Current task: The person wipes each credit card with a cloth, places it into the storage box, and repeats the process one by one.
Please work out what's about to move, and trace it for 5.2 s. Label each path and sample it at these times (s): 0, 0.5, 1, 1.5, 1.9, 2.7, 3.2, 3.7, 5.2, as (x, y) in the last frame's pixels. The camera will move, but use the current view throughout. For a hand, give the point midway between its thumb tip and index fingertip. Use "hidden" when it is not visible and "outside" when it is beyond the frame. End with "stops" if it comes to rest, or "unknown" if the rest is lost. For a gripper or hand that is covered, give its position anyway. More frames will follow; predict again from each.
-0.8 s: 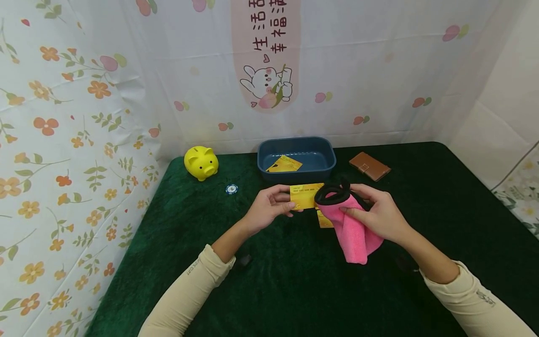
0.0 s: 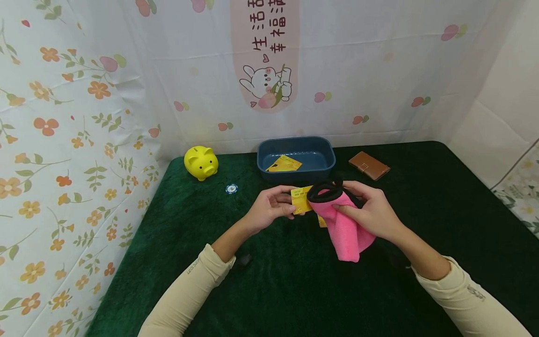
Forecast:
pink cloth with black trim: (341, 220) (335, 220) (332, 219) (329, 219) (329, 222) (338, 229) (345, 224) (345, 216) (351, 229)
yellow credit card: (303, 199) (299, 202) (298, 205) (297, 209) (295, 192) (303, 193) (304, 192) (300, 192) (293, 167)
left hand: (300, 199) (301, 201) (302, 201) (302, 199) (299, 194) (293, 189) (294, 188) (291, 187) (283, 162)
right hand: (341, 194) (334, 196) (330, 194) (327, 195) (325, 198) (335, 204) (343, 200) (346, 192) (354, 197)

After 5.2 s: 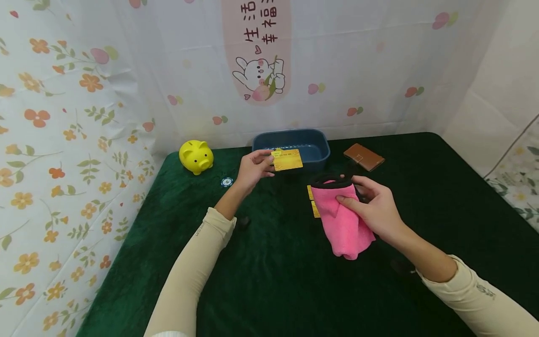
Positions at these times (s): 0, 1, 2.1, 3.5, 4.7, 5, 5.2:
pink cloth with black trim: (343, 218) (346, 221) (364, 219) (369, 223) (360, 222) stops
yellow credit card: (287, 159) (276, 158) stops
yellow credit card: (311, 192) (311, 192) (311, 192) (323, 193) (306, 187) (302, 187) (302, 190)
left hand: (276, 154) (271, 150) (306, 174) (318, 189) (302, 182) (297, 182) (297, 186)
right hand: (346, 186) (348, 191) (370, 190) (375, 194) (365, 194) stops

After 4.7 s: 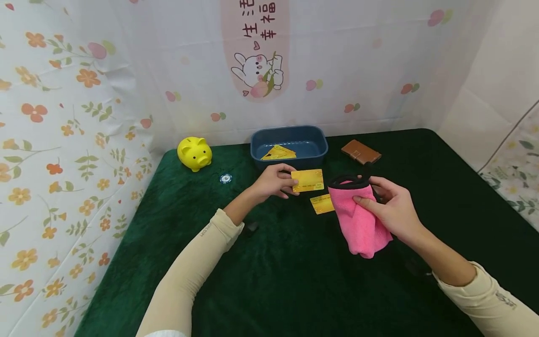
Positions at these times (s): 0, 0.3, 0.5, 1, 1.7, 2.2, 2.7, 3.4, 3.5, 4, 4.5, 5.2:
pink cloth with black trim: (359, 215) (357, 215) (355, 214) (352, 213) (351, 212) (349, 208) (342, 207) (334, 208) (333, 208) (333, 210) (334, 218) (349, 215)
yellow credit card: (307, 180) (304, 179) (304, 182) (306, 184) (313, 186) (310, 187) (307, 190) (305, 189) (304, 191) (302, 178) (312, 180) (303, 179)
left hand: (301, 178) (297, 177) (296, 181) (299, 184) (306, 186) (306, 188) (308, 188) (310, 186) (310, 185) (306, 179) (303, 175) (292, 170)
right hand: (364, 188) (362, 188) (360, 187) (357, 185) (356, 185) (354, 180) (345, 180) (336, 181) (335, 181) (333, 185) (335, 194) (351, 190)

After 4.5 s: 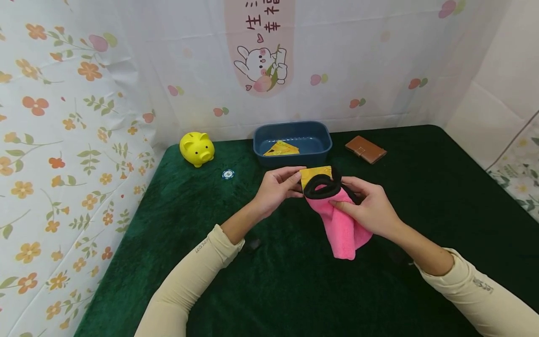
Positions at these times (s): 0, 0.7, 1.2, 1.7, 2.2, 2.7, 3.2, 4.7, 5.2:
pink cloth with black trim: (338, 215) (353, 212) (358, 208) (360, 209) (358, 210) (359, 211) (361, 206) (349, 207) (340, 207)
yellow credit card: (316, 177) (308, 174) (308, 173) (306, 169) (301, 175) (307, 182) (310, 181) (311, 184) (306, 185)
left hand: (307, 172) (296, 166) (292, 167) (296, 177) (297, 179) (304, 180) (303, 177) (306, 182) (307, 182)
right hand: (339, 191) (355, 187) (362, 183) (363, 184) (361, 186) (362, 184) (366, 180) (352, 182) (342, 182)

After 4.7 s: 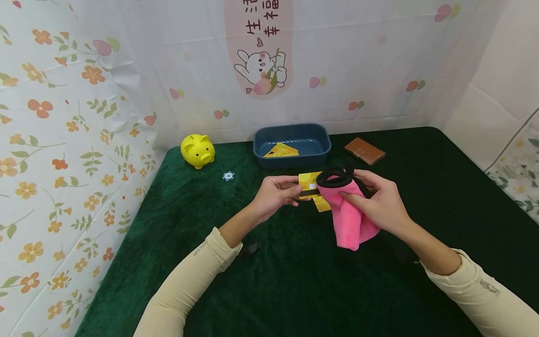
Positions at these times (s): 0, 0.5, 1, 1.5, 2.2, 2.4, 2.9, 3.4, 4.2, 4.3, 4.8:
pink cloth with black trim: (348, 207) (338, 208) (333, 212) (338, 218) (345, 203) (346, 199) (350, 206) (351, 224) (353, 225) (353, 226) (362, 219)
yellow credit card: (310, 184) (305, 186) (303, 178) (310, 180) (304, 181) (305, 182) (292, 164) (286, 153) (275, 153) stops
left hand: (305, 183) (306, 183) (304, 180) (299, 175) (295, 176) (295, 176) (279, 162) (275, 150) (276, 147) (277, 147) (295, 165)
right hand: (350, 182) (340, 183) (332, 188) (337, 195) (344, 180) (347, 176) (353, 179) (352, 193) (353, 197) (354, 197) (364, 193)

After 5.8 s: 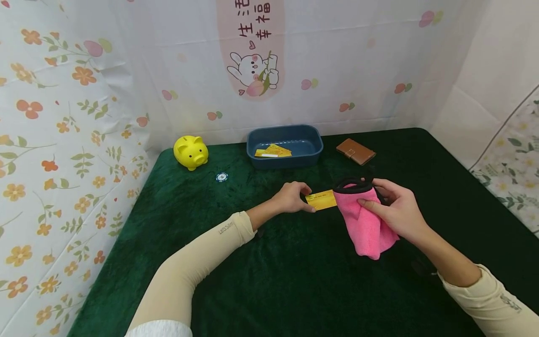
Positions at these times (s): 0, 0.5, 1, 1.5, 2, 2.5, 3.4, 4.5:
pink cloth with black trim: (365, 217) (366, 217) (364, 217) (360, 216) (358, 213) (345, 209) (352, 200) (339, 196)
yellow credit card: (321, 200) (321, 200) (321, 200) (315, 193) (311, 186) (300, 177) (290, 142) (292, 130)
left hand: (316, 201) (317, 203) (318, 205) (313, 196) (303, 189) (293, 188) (284, 179) (295, 179)
right hand: (368, 191) (370, 190) (369, 190) (363, 189) (362, 187) (350, 178) (356, 166) (341, 165)

